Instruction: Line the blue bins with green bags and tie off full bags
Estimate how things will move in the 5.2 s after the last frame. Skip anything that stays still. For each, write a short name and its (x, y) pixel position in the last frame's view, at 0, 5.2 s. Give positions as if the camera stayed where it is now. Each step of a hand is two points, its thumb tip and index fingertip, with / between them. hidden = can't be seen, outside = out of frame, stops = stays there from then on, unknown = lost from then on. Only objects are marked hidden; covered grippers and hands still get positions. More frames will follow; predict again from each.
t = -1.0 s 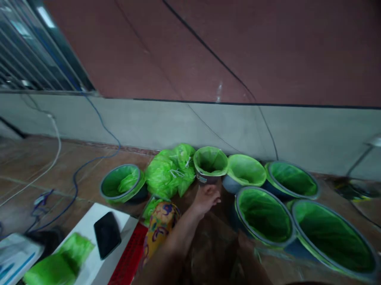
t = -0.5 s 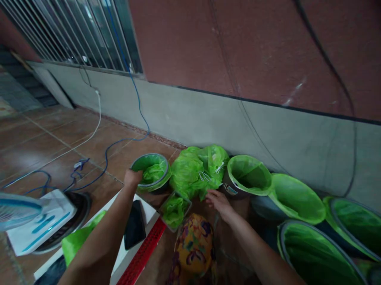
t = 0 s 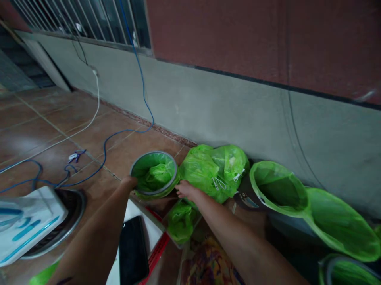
blue plastic bin: (155, 180) outside
gray bin rim ring: (154, 173) outside
filled green drawstring bag: (156, 176) outside
left hand: (138, 179)/(136, 182) (266, 231)/(261, 233)
right hand: (175, 188)/(174, 186) outside

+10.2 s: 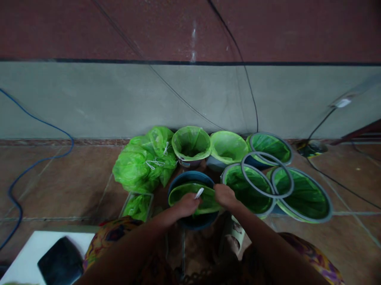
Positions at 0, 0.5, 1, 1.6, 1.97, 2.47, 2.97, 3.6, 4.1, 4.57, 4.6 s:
filled green drawstring bag: (194, 199) (194, 200) (196, 199) (200, 205) (200, 199) (196, 206) (199, 202) (197, 201) (198, 206) (194, 199) (194, 199)
left hand: (198, 201)/(201, 208) (182, 189)/(183, 183) unknown
right hand: (216, 193)/(214, 194) (214, 194)/(208, 197) (216, 202)/(217, 199) (211, 191)/(208, 192) (212, 178)/(211, 178) (195, 201)/(196, 197) (204, 179)/(205, 187) (220, 169)/(218, 174) (216, 174)/(210, 179) (214, 170)/(206, 175) (213, 171)/(206, 175)

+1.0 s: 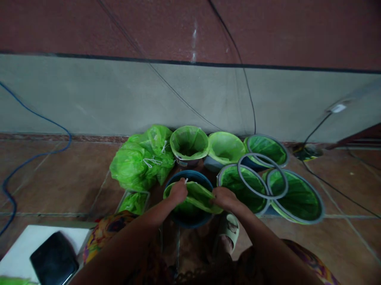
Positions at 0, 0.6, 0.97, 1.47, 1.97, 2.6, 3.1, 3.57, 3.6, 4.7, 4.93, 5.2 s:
right hand: (211, 201)/(213, 198) (207, 190)/(205, 191) (208, 176)/(207, 177) (190, 199)/(191, 195) (200, 177)/(201, 186) (216, 168)/(214, 173) (211, 172)/(206, 177) (210, 169)/(202, 173) (210, 170)/(202, 174) (199, 187)/(197, 182) (199, 186)/(196, 182) (199, 189)/(198, 193)

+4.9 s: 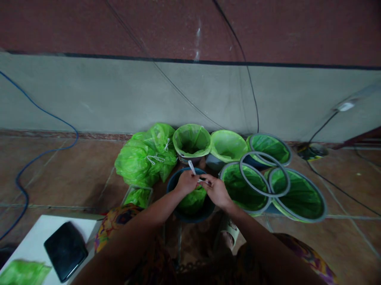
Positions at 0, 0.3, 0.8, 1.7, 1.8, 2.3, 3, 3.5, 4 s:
left hand: (197, 176)/(199, 182) (195, 176)/(196, 170) unknown
right hand: (201, 183)/(198, 178) (201, 185)/(199, 189) (203, 185)/(204, 186) (198, 188)/(195, 184) (197, 187)/(196, 185) (207, 172)/(203, 181) (206, 186)/(207, 190) (204, 184)/(206, 189) (202, 181)/(202, 178)

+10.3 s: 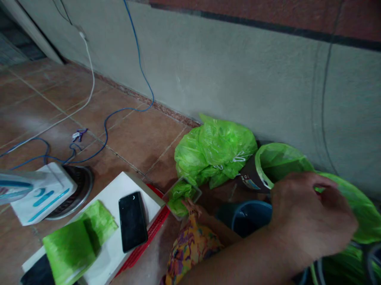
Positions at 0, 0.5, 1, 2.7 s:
empty green bag: (180, 197) (178, 205) (235, 186) outside
left hand: (334, 194)/(350, 191) (338, 196)/(356, 198) (324, 188)/(325, 178) (306, 223)/(300, 213)

